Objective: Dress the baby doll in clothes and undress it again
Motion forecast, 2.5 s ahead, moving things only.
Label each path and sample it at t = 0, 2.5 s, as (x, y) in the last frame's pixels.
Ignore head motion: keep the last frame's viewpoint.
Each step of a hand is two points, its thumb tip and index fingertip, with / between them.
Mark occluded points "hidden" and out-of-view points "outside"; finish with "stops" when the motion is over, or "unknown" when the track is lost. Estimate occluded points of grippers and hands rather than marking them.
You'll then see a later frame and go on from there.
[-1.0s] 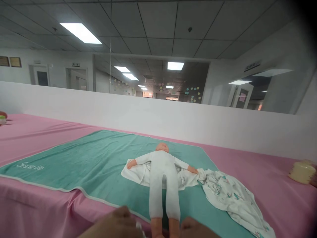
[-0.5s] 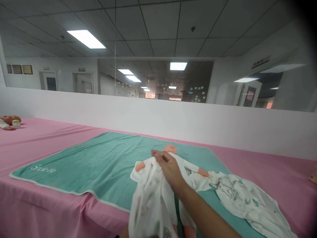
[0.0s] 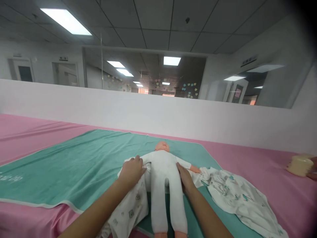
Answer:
baby doll with white cloth body: (163, 171) (109, 148)
white baby pants with grey-green print: (129, 208) (134, 189)
left hand: (146, 170)/(142, 170) (130, 154)/(130, 153)
right hand: (177, 164)/(173, 166) (123, 145)/(123, 147)

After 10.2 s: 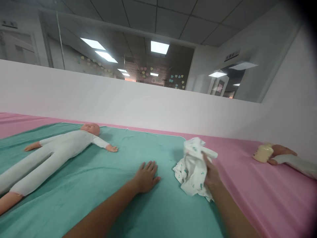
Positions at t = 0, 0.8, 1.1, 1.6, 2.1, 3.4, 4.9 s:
white baby shirt with teal print: (195, 165) (179, 168) stops
left hand: (161, 178)/(159, 166) (135, 184)/(136, 171) (127, 204)/(134, 185) unknown

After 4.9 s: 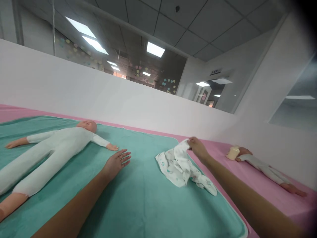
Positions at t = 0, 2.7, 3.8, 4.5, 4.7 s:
white baby shirt with teal print: (177, 165) (140, 159) (140, 163) (136, 166) (137, 167)
left hand: (124, 150)/(127, 150) (125, 150)/(122, 148) (119, 147)/(121, 146) (129, 164)/(130, 158) (129, 162)/(130, 155)
right hand: (188, 141)/(188, 143) (136, 179)/(138, 160) (165, 154)/(164, 152) (161, 161)/(161, 159) (169, 151)/(166, 151)

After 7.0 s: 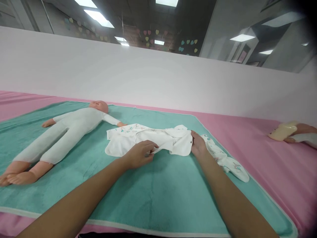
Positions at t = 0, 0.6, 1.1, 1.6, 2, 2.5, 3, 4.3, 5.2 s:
white baby shirt with teal print: (151, 139) (150, 142) (151, 146) (152, 144) (151, 143) stops
left hand: (152, 155)/(153, 157) (155, 151)/(157, 154) (156, 139)/(157, 139) (157, 137)/(159, 131) (156, 135)/(155, 131) (156, 135)/(154, 132) (160, 139)/(161, 138) (170, 158)/(174, 148) (170, 151)/(171, 138)
right hand: (190, 132)/(191, 131) (177, 136)/(174, 135) (180, 130)/(186, 127) (190, 127)/(189, 126) (194, 127)/(195, 126) (177, 128)/(176, 122) (165, 136)/(164, 132) (185, 153)/(177, 153) (181, 157)/(173, 150)

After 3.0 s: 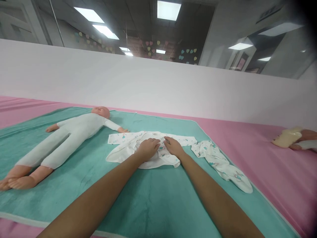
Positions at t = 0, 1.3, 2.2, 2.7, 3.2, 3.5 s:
left hand: (159, 144)/(160, 143) (168, 165)/(172, 155) (168, 157)/(169, 144) (161, 148)/(164, 142) (159, 149)/(160, 148) (163, 151)/(163, 143)
right hand: (164, 142)/(163, 138) (184, 159)/(176, 159) (180, 164)/(171, 156) (173, 164)/(165, 164) (175, 150)/(172, 145) (177, 147)/(176, 143)

